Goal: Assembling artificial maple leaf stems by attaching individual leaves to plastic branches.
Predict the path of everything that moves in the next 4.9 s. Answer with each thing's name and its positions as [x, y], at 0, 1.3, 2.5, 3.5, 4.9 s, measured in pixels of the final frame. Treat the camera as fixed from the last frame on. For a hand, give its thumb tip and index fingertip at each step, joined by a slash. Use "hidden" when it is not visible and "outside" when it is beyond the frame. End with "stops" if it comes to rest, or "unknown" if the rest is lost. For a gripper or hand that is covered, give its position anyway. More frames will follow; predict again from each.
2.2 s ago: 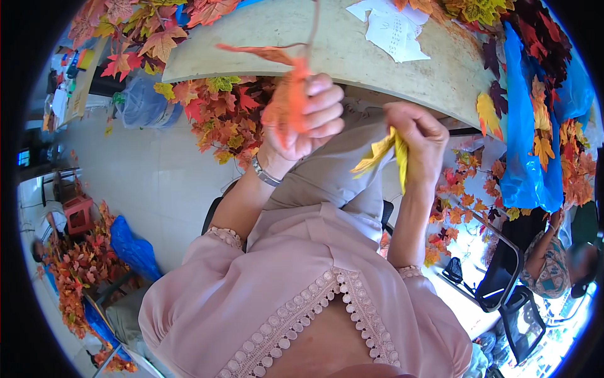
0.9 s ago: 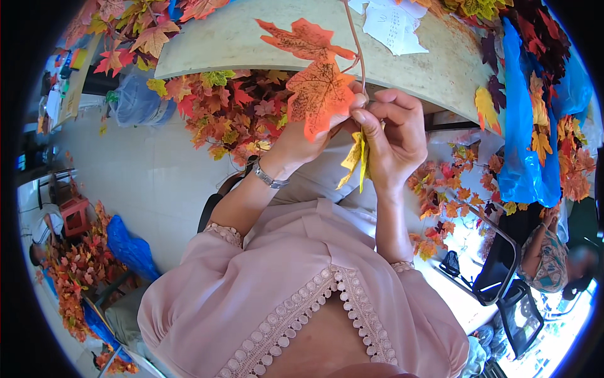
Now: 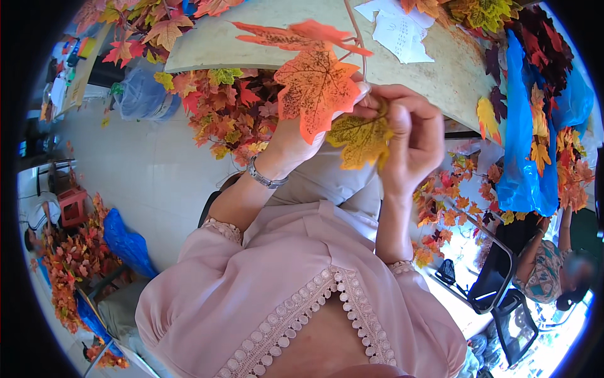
brown plastic branch with maple leaves: [363, 85] [335, 93] [338, 95] [264, 57] hidden
yellow-green maple leaf sprig: [363, 139] [329, 147] [330, 154] [283, 94] hidden
left hand: [351, 85]/[358, 87] [323, 99]/[324, 102] [313, 108]/[308, 107] [246, 75]/[248, 73] unknown
right hand: [392, 107]/[397, 104] [338, 116]/[350, 97] [341, 119]/[354, 106] [295, 41]/[286, 20] [404, 2]/outside

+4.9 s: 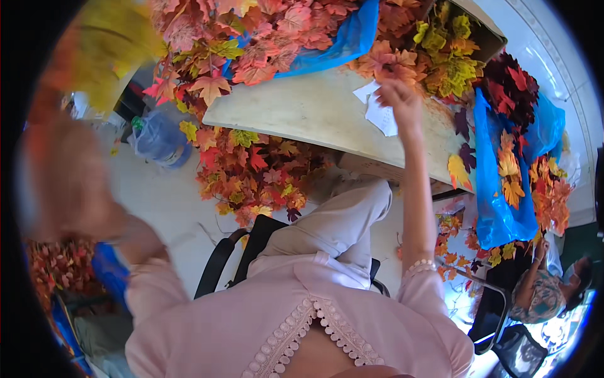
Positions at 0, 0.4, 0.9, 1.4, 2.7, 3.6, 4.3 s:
brown plastic branch with maple leaves: [71, 123] [248, 106] [265, 105] [290, 110] [349, 148] [351, 150] [358, 151]
yellow-green maple leaf sprig: [113, 47] [196, 92] [218, 98] [243, 101] [329, 126] [330, 135] [339, 152]
orange maple leaf sprig: hidden [388, 66] [400, 70] [418, 103] [352, 190] [353, 193] [361, 207]
left hand: [49, 147]/[41, 153] [236, 122]/[252, 111] [258, 111]/[270, 104] [285, 115]/[292, 109] [348, 146]/[346, 137] [345, 153]/[348, 140] [346, 160]/[349, 152]
right hand: [387, 87]/[380, 85] [393, 72]/[399, 70] [417, 65]/[418, 60] [430, 127]/[435, 120] [355, 163]/[354, 157] [354, 164]/[356, 159] [356, 173]/[356, 166]

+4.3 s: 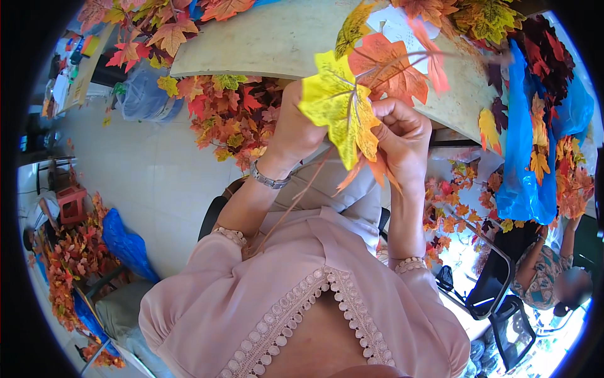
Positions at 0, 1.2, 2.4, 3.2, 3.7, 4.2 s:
brown plastic branch with maple leaves: [368, 94] [371, 96] [385, 68] [162, 52] [154, 54] [139, 66]
yellow-green maple leaf sprig: [342, 94] [352, 91] [451, 27] [64, 92] [97, 54] [83, 70]
orange maple leaf sprig: [371, 170] [402, 155] [414, 95] [180, 27] [162, 36] [129, 50]
left hand: [351, 106]/[356, 95] [356, 97]/[363, 95] [321, 120]/[344, 136] [223, 75]/[235, 61] [186, 62]/[196, 47] [151, 70]/[168, 49]
right hand: [366, 123]/[366, 114] [387, 106]/[374, 101] [402, 36]/[405, 58] [325, 87]/[300, 88] [388, 101]/[367, 101] [433, 81]/[414, 79]

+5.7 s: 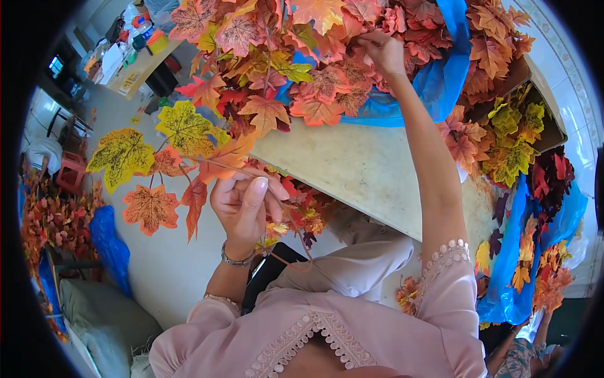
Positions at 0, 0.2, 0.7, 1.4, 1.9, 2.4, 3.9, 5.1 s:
brown plastic branch with maple leaves: [203, 163] [218, 152] [342, 158] [414, 225] [408, 219] [412, 221] [416, 226] [378, 184]
yellow-green maple leaf sprig: [156, 144] [173, 126] [272, 146] [417, 187] [416, 185] [421, 187] hidden [395, 114]
orange maple leaf sprig: [217, 170] [229, 161] [295, 176] [389, 190] [383, 179] [394, 182] [411, 202] [390, 158]
pink speckled maple leaf sprig: hidden [385, 49] [390, 224] [407, 278] [403, 276] [401, 278] [402, 259] [372, 206]
left hand: [254, 178]/[264, 177] [274, 169]/[281, 160] [368, 201]/[365, 200] [406, 255]/[402, 252] [402, 249]/[398, 247] [401, 253]/[397, 250] [387, 251]/[393, 254] [365, 220]/[372, 205]
right hand: [365, 39]/[365, 35] [400, 26]/[400, 22] [384, 213]/[386, 206] [408, 262]/[413, 258] [405, 259]/[409, 255] [402, 258]/[406, 255] [413, 233]/[414, 228] [532, 267]/[536, 266]

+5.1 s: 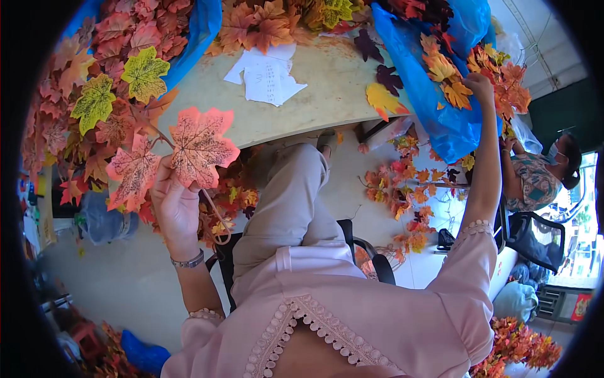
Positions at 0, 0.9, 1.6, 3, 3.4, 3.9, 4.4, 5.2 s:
brown plastic branch with maple leaves: [162, 137] [168, 132] [167, 132] [196, 125] [203, 131] [197, 136] stops
yellow-green maple leaf sprig: [121, 87] [120, 87] [123, 85] [158, 86] [163, 95] [163, 101] [163, 106] [166, 107]
orange maple leaf sprig: [151, 112] [154, 111] [156, 110] [148, 132] [154, 137] [148, 144] stops
pink speckled maple leaf sprig: [175, 156] [176, 156] [176, 155] [205, 134] [213, 142] [203, 144] [201, 149] [201, 151]
golden yellow-orange maple leaf sprig: [439, 64] [439, 64] [429, 55] [224, 199] [224, 209] [221, 218] [216, 222] [221, 224]
left hand: [177, 172]/[177, 155] [183, 170]/[186, 150] [182, 170]/[185, 154] [214, 159]/[214, 156] [218, 164]/[220, 160] [212, 168]/[215, 167] [210, 171]/[214, 171] [208, 173]/[209, 170]
right hand: [464, 79]/[468, 76] [459, 71]/[463, 73] [434, 61]/[439, 61] [243, 158]/[237, 150] [238, 171]/[236, 148] [231, 179]/[230, 162] stops

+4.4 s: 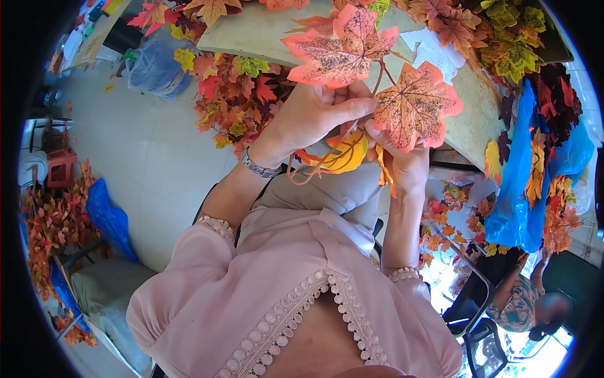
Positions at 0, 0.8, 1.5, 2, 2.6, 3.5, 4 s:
brown plastic branch with maple leaves: [382, 64] [381, 64] [384, 78] [383, 69] [383, 79] [400, 65] [344, 27]
yellow-green maple leaf sprig: [378, 9] [381, 12] [378, 13] [388, 14] [383, 21] [407, 13] outside
orange maple leaf sprig: [319, 23] [318, 21] [360, 38] [374, 44] [388, 52] [353, 17] [352, 10]
pink speckled maple leaf sprig: [380, 77] [378, 78] [380, 97] [380, 81] [380, 93] [393, 87] [332, 69]
golden yellow-orange maple leaf sprig: [351, 156] [353, 160] [365, 166] [366, 168] [366, 170] [369, 152] [340, 138]
left hand: [373, 104]/[373, 105] [368, 103]/[369, 101] [371, 116]/[372, 112] [374, 105]/[373, 103] [377, 110]/[377, 113] [356, 135]/[355, 126] [338, 118]/[337, 110]
right hand: [371, 128]/[378, 112] [374, 127]/[379, 108] [402, 127]/[379, 117] [395, 123]/[394, 101] [414, 131]/[390, 106] [401, 112]/[393, 90] [346, 102]/[352, 94]

